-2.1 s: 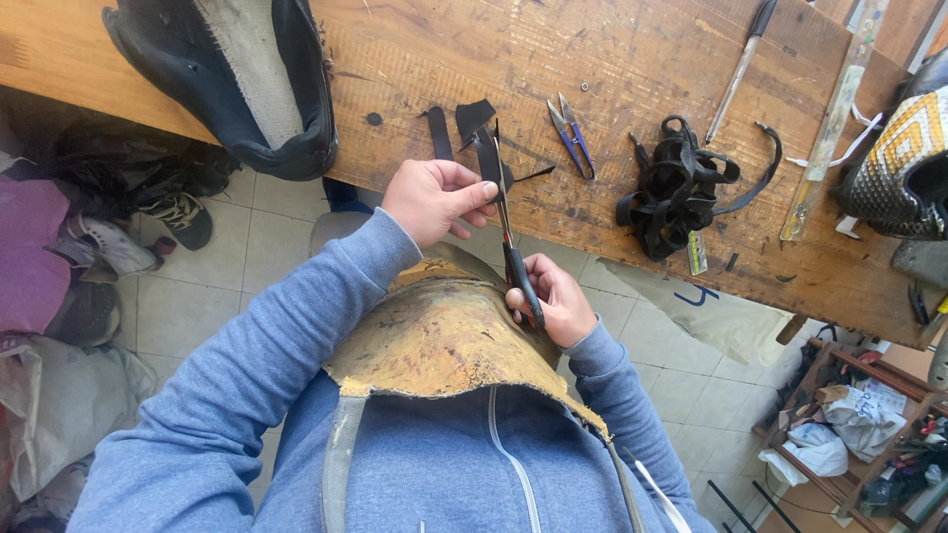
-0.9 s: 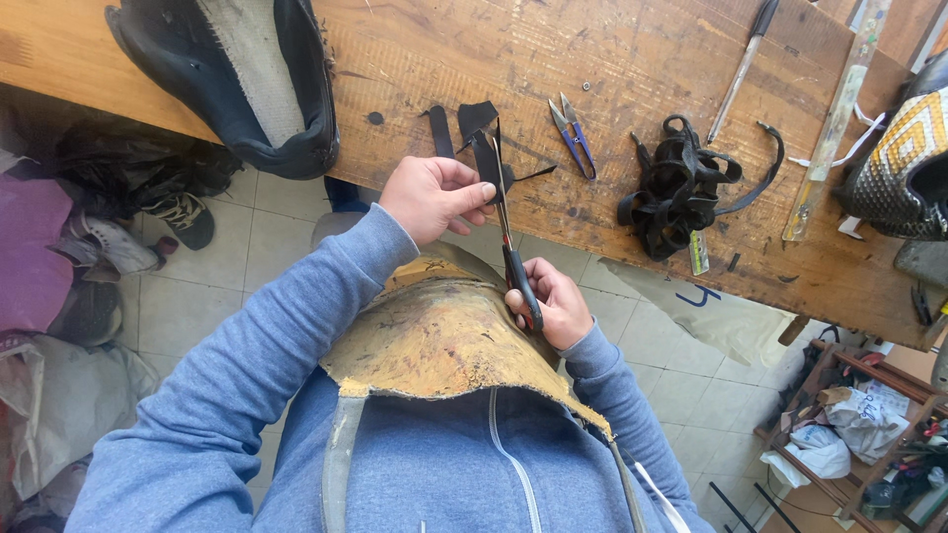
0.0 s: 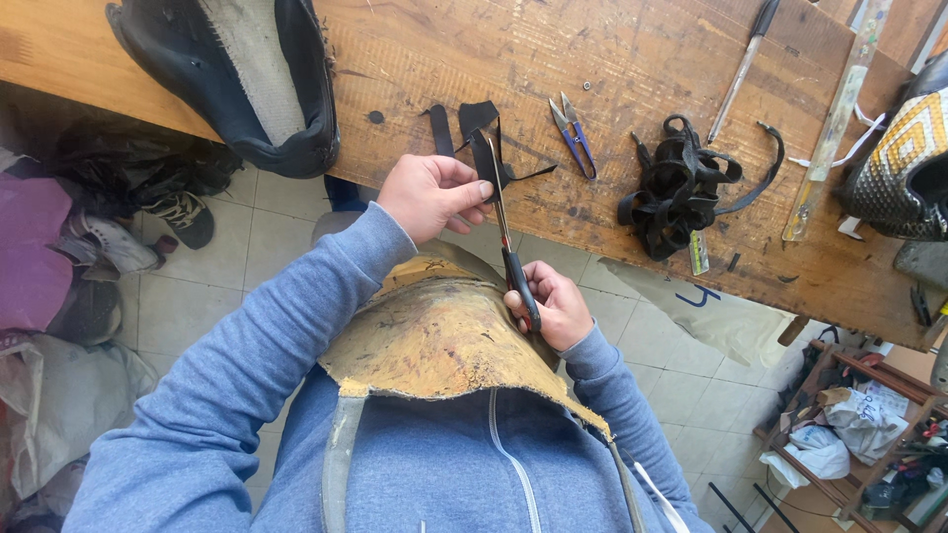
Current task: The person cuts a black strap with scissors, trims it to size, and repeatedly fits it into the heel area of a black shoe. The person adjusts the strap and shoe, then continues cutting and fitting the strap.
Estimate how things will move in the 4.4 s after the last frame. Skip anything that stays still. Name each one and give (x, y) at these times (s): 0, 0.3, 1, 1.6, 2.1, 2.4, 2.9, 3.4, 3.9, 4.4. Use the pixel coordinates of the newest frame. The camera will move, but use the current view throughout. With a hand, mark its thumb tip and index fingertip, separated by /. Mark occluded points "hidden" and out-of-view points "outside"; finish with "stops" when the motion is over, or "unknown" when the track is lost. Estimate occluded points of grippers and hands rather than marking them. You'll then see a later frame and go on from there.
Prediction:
narrow black strap: (484, 163) (484, 163) (486, 169) (485, 170) (486, 171) (486, 177) (486, 177) (489, 183) stops
left hand: (490, 191)/(488, 192) (485, 180)/(483, 182) (490, 188)/(483, 190) (489, 187)/(482, 189) (485, 179)/(484, 187) (482, 169)/(479, 176) (484, 175)/(479, 180) (488, 184)/(483, 189) stops

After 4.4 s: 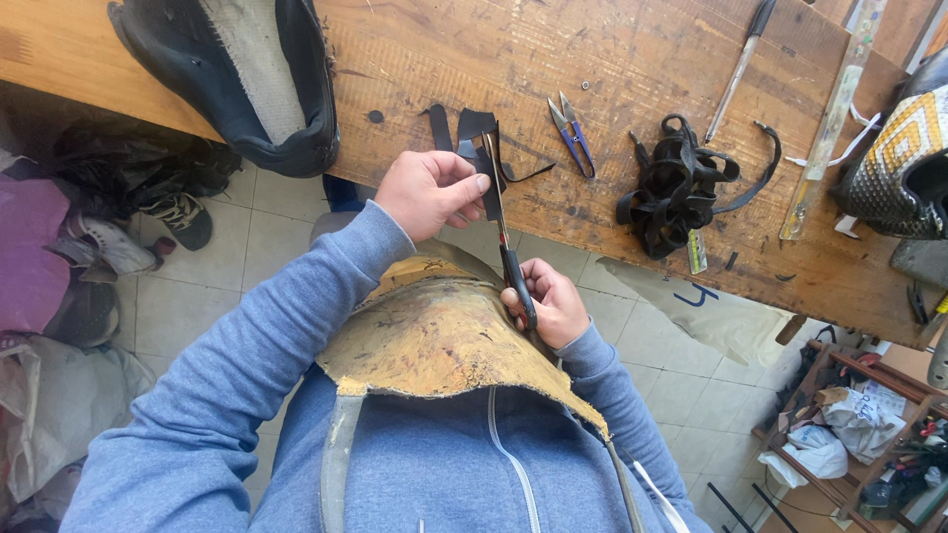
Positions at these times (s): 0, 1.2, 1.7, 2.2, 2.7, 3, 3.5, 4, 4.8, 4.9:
large scissors with black and red handles: (504, 238) (504, 237) (504, 236) (505, 233) (505, 223) (522, 210) (519, 256) (500, 242) (494, 228) (494, 227)
narrow black strap: (489, 187) (495, 195) (496, 194) (496, 193) (497, 196) (494, 186) (456, 187) (462, 195) hidden hidden
left hand: (487, 184)/(484, 188) (494, 186)/(489, 191) (495, 183)/(489, 188) (494, 180)/(490, 184) (497, 186)/(493, 187) (491, 186)/(490, 177) (464, 160)/(472, 162) (475, 190)/(473, 196) stops
right hand: (498, 294)/(508, 286) (501, 293)/(509, 283) (498, 291)/(508, 283) (498, 289)/(511, 279) (496, 276)/(508, 272) (508, 267)/(513, 260) (530, 320)/(531, 304) (511, 303)/(515, 287) (499, 285)/(506, 266) (498, 286)/(505, 268)

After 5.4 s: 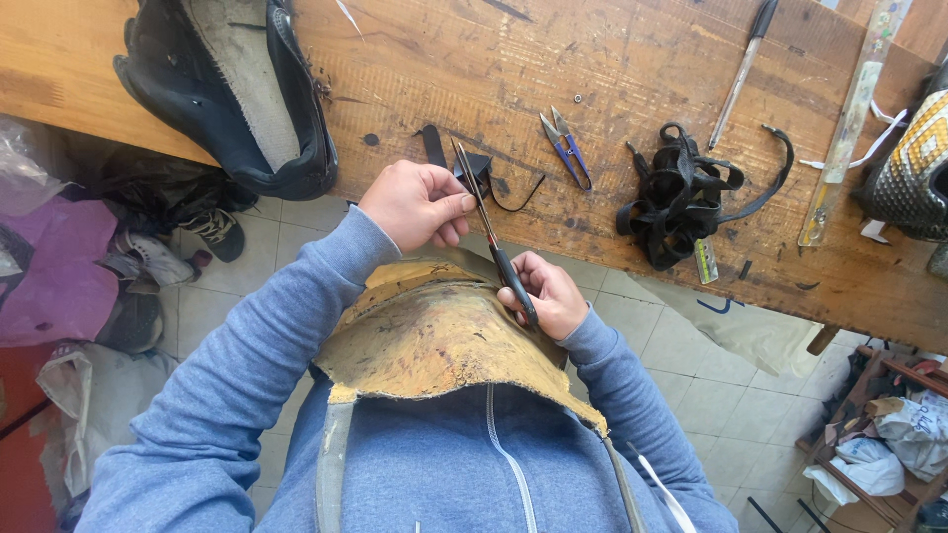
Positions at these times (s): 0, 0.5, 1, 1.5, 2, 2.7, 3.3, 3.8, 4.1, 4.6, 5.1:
large scissors with black and red handles: (492, 241) (530, 202) (549, 169) (539, 172) (539, 172) (539, 172) (539, 172) (539, 172) (539, 172) (539, 172) (558, 179)
narrow black strap: hidden (433, 200) (386, 226) (288, 235) (218, 199) (13, 105) outside (46, 144) (149, 176) (175, 216) (330, 231)
black shoe: (239, 93) (239, 93) (239, 93) (239, 93) (196, 37) (92, 8) (85, 13) (105, 18) (175, 0) (191, 26) (191, 26)
left hand: (473, 204)/(472, 211) (433, 187)/(446, 185) (385, 231)/(383, 215) (284, 234)/(274, 224) (212, 202)/(206, 186) (17, 136)/outside (14, 150)/outside (52, 162)/(4, 127) (145, 169)/(143, 152) (169, 193)/(171, 173) (339, 217)/(344, 206)
right hand: (496, 297)/(507, 285) (551, 262)/(559, 250) (563, 229)/(581, 209) (527, 223)/(543, 194) (205, 180)/(234, 158) (23, 87)/(64, 54) (2, 96)/(64, 84) (52, 144)/(76, 95) (141, 168)/(165, 139) (499, 195)/(511, 174) (584, 229)/(600, 211)

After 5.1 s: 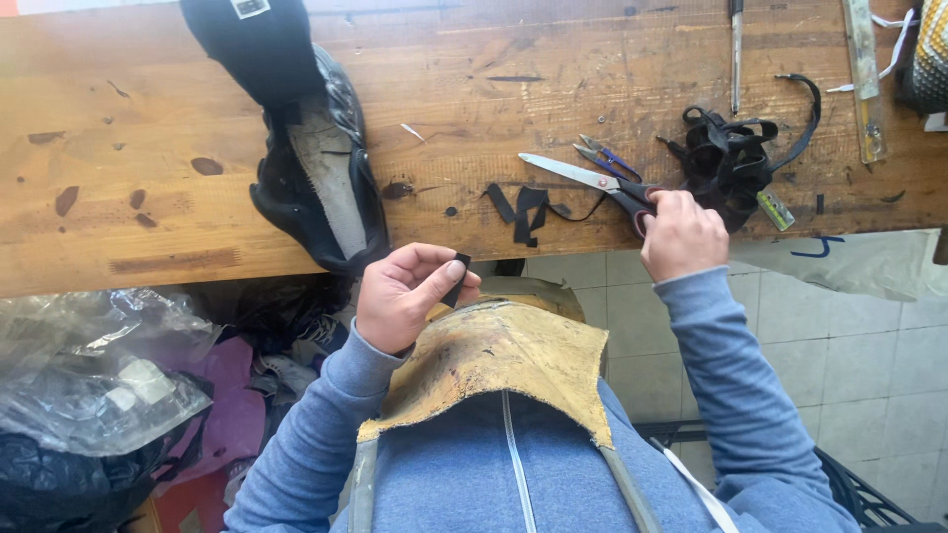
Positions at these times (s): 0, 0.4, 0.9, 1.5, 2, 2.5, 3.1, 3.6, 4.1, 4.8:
large scissors with black and red handles: (607, 184) (592, 275) (594, 252) (590, 252) (590, 258) (590, 261) (590, 263) (590, 253) (589, 246) (592, 253)
narrow black strap: (455, 280) (532, 253) (569, 234) (572, 242) (565, 245) (563, 249) (551, 251) (566, 215) (550, 210) (552, 218)
left hand: (459, 267)/(458, 259) (539, 235)/(535, 230) (576, 216)/(569, 211) (580, 221)/(572, 213) (574, 225)/(566, 218) (576, 228)/(569, 222) (568, 236)/(561, 232) (559, 222)/(557, 208) (575, 205)/(566, 200) (580, 221)/(571, 215)
right hand: (646, 217)/(655, 197) (587, 304)/(584, 286) (608, 311)/(598, 287) (605, 308)/(596, 291) (608, 308)/(599, 295) (613, 308)/(605, 299) (614, 310)/(610, 302) (610, 304)/(605, 297) stops

